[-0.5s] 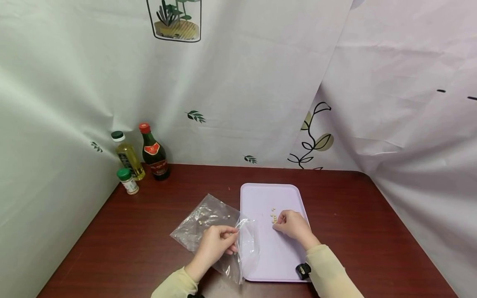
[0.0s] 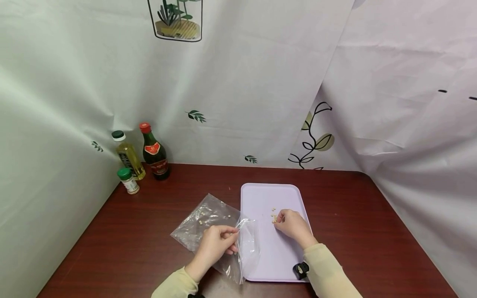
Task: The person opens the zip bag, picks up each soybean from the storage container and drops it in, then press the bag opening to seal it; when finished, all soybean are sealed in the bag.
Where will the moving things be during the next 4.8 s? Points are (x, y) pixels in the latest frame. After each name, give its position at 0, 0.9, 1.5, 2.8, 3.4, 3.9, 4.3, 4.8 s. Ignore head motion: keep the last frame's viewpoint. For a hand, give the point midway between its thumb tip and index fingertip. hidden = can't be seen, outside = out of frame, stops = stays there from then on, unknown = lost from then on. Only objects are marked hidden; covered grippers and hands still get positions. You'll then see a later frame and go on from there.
small yellow soybean: (275, 223) (276, 222) (267, 233) (255, 241) hidden hidden hidden hidden
right hand: (275, 227) (276, 228) (266, 236) (253, 245) (259, 235) (266, 228) (270, 225) (272, 224)

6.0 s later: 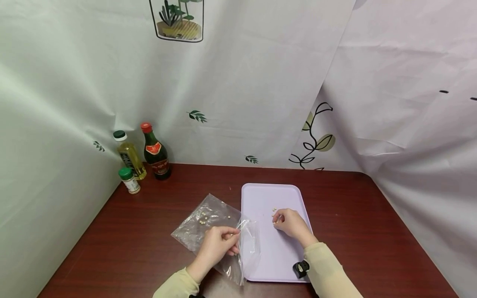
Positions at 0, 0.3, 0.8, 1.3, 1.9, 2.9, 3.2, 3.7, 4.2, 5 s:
small yellow soybean: (274, 223) (273, 225) (270, 224) (266, 230) (258, 238) hidden hidden hidden hidden hidden
right hand: (274, 227) (273, 228) (270, 227) (265, 233) (256, 243) (257, 237) (264, 229) (270, 226) (277, 222) (277, 227)

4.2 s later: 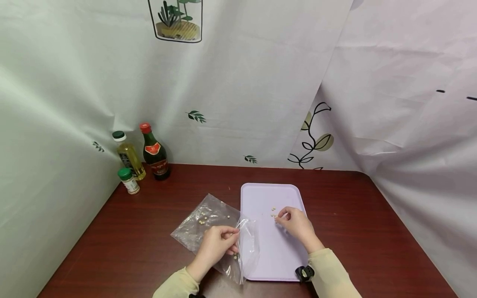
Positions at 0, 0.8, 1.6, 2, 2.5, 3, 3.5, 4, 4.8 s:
small yellow soybean: (276, 221) (275, 221) (274, 221) (275, 220) (275, 220) (267, 230) (260, 234) (257, 235) hidden
right hand: (276, 222) (276, 226) (276, 225) (276, 226) (275, 224) (267, 233) (258, 237) (256, 238) (270, 226)

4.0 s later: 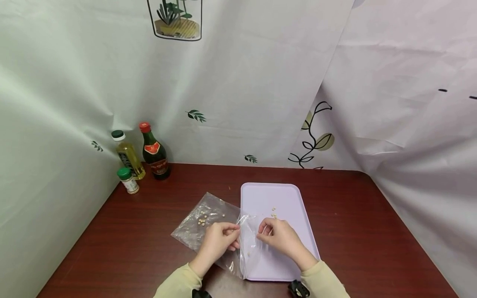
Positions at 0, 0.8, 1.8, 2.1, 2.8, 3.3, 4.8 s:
small yellow soybean: hidden hidden (276, 220) (276, 220) (274, 219) (274, 220) (260, 230)
right hand: (257, 238) (270, 226) (283, 224) (281, 225) (274, 223) (275, 224) (257, 233)

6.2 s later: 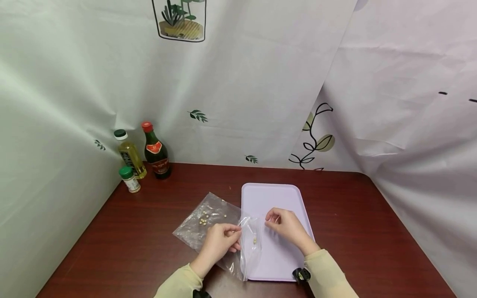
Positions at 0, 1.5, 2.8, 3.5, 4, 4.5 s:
small yellow soybean: hidden (274, 217) (275, 221) (259, 232) (256, 233) hidden
right hand: (264, 224) (275, 221) (274, 224) (257, 236) (256, 236) (263, 227)

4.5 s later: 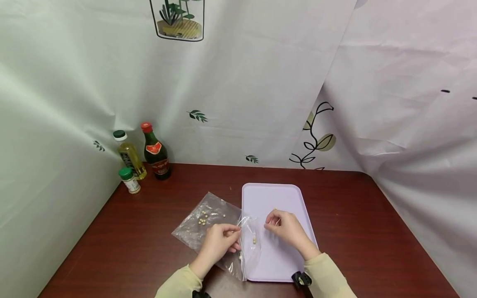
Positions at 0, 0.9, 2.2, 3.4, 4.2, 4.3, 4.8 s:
small yellow soybean: (276, 216) (276, 216) (276, 216) (257, 229) hidden hidden hidden
right hand: (264, 228) (276, 219) (275, 219) (255, 233) (256, 231) (257, 230) (263, 225)

